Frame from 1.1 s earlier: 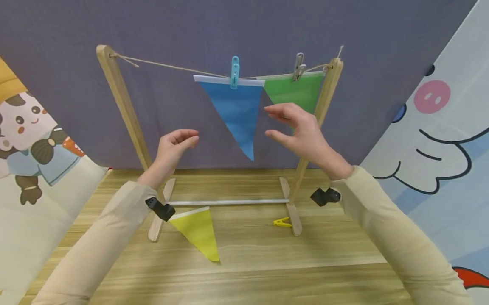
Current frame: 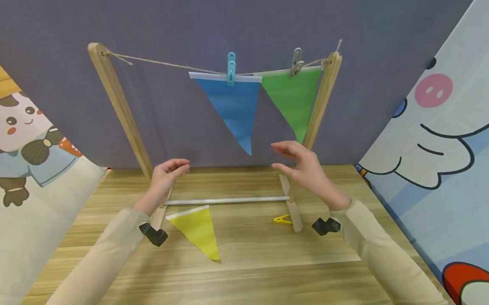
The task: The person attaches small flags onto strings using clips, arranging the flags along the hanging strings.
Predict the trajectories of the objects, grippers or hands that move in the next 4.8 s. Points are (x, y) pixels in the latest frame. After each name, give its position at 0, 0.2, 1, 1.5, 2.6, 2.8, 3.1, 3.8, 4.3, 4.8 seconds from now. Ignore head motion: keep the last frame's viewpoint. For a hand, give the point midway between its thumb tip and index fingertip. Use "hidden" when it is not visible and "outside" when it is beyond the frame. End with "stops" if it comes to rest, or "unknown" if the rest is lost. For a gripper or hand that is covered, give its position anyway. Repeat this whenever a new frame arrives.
left hand: (190, 165) (188, 170) (184, 189) (182, 197) (178, 208) (178, 210) (177, 214) (176, 219) (176, 219) (181, 215)
right hand: (275, 158) (277, 164) (282, 186) (282, 200) (286, 217) (288, 220) (289, 222) (289, 225) (290, 224) (285, 221)

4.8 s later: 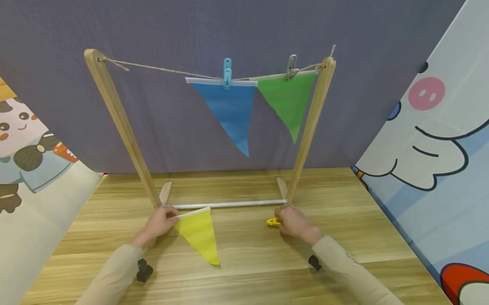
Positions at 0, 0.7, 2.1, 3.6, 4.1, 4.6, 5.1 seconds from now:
yellow triangular flag: (199, 230) (197, 224) (195, 204) (190, 170) (191, 166) (191, 155) (190, 144)
yellow clothespin: (274, 222) (272, 211) (272, 198) (259, 169) (245, 156) (232, 139) (220, 122)
left hand: (179, 219) (178, 209) (175, 192) (169, 163) (169, 153) (165, 137) (162, 125)
right hand: (283, 224) (278, 214) (278, 199) (267, 169) (254, 157) (242, 138) (231, 121)

